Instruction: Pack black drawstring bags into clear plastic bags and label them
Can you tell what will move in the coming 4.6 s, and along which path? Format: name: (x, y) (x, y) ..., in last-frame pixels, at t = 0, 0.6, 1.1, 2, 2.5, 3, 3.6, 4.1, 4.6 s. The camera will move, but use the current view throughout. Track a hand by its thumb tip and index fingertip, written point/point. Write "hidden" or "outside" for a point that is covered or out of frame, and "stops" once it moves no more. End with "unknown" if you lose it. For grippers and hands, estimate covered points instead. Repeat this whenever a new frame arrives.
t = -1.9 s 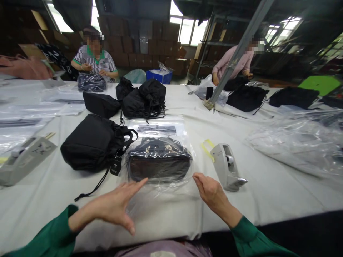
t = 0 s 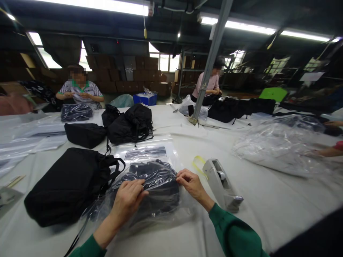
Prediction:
black bag in clear plastic bag: (148, 188) (148, 189) (148, 192) (145, 194) (145, 193) (146, 192) (144, 193) (147, 192) (147, 191)
right hand: (177, 177)/(180, 183) (171, 196)/(171, 174) (196, 176)/(193, 171) (244, 203)/(243, 206) (241, 211)/(238, 215) (221, 205)/(221, 205) (164, 183)/(168, 183) (161, 186)/(161, 177) (158, 173)/(156, 166)

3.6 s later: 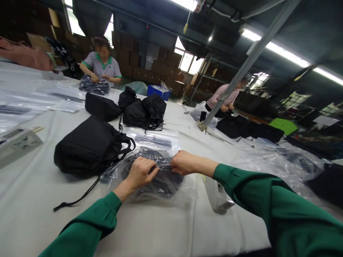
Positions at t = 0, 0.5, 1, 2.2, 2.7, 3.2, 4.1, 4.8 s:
black bag in clear plastic bag: (153, 173) (155, 173) (156, 172) (156, 173) (130, 156) (151, 170) (153, 177) (153, 178)
black drawstring bag: hidden hidden (164, 94) (164, 94) (111, 112) (109, 120) stops
left hand: (158, 168)/(155, 168) (158, 168)/(155, 169) (159, 168)/(156, 168) (139, 162)/(144, 161) (142, 164)/(144, 161) (137, 164)/(141, 162) (138, 167)/(136, 165) (137, 168)/(134, 164)
right hand: (176, 170)/(179, 171) (172, 171)/(172, 164) (173, 160)/(170, 154) (151, 144)/(153, 133) (117, 125)/(114, 117) (135, 148)/(136, 142) (225, 176)/(219, 178) (229, 195)/(228, 199)

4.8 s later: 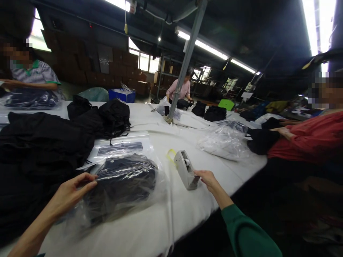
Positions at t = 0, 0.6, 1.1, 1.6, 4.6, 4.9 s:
left hand: (97, 182)/(95, 179) (96, 180)/(96, 179) (95, 179)/(97, 177) (94, 177)/(96, 177) (115, 177)/(117, 167) (96, 181)/(97, 174)

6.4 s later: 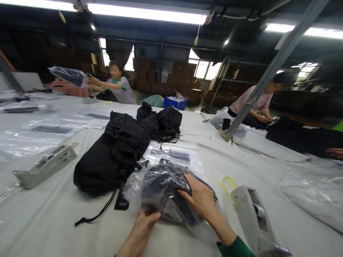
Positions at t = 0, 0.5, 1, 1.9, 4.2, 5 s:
black bag in clear plastic bag: (174, 194) (179, 194) (161, 222) (174, 231) (181, 207) (181, 207)
yellow label backing strip: (227, 186) (227, 186) (227, 186) (227, 186) (204, 164) outside
left hand: (158, 212)/(153, 203) outside/(224, 232) outside outside/(157, 222) unknown
right hand: (181, 190)/(184, 175) (192, 234)/(184, 219) outside (207, 252)/(203, 215) (206, 161)/(204, 153) outside

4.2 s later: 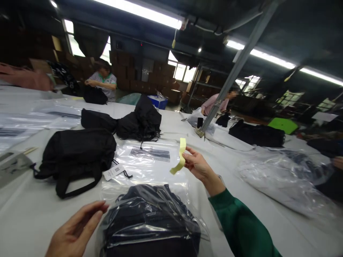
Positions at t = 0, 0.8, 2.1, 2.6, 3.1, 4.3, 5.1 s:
yellow label backing strip: (181, 156) outside hidden hidden outside outside outside
right hand: (182, 154)/(181, 147) outside unknown

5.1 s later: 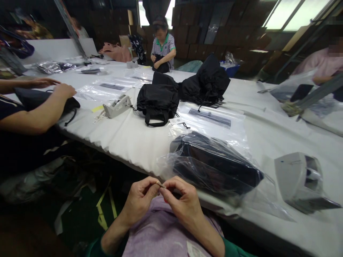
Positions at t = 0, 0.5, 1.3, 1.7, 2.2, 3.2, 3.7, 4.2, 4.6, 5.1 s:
black bag in clear plastic bag: (213, 166) (213, 166) (213, 166) (199, 173) (193, 187) (195, 195) stops
yellow label backing strip: (160, 187) (167, 195) (150, 180) hidden hidden hidden hidden hidden hidden hidden
white barcode label: (161, 186) (168, 195) (237, 156) (240, 135) (242, 126) (223, 130) (231, 132) (225, 139) (217, 141) (215, 144)
left hand: (160, 184)/(162, 188) (168, 194)/(163, 202) (152, 157)/(151, 156) (214, 137)/(220, 136) (231, 131)/(232, 137) (221, 163)/(228, 155) (220, 164)/(228, 151) (217, 163)/(224, 153) stops
right hand: (162, 188)/(162, 189) (170, 194)/(170, 197) (250, 156)/(239, 159) (250, 137)/(246, 140) (249, 129)/(246, 131) (228, 131)/(229, 132) (235, 129)/(235, 135) (228, 136)/(229, 143) (217, 137)/(223, 145) (213, 140)/(222, 148)

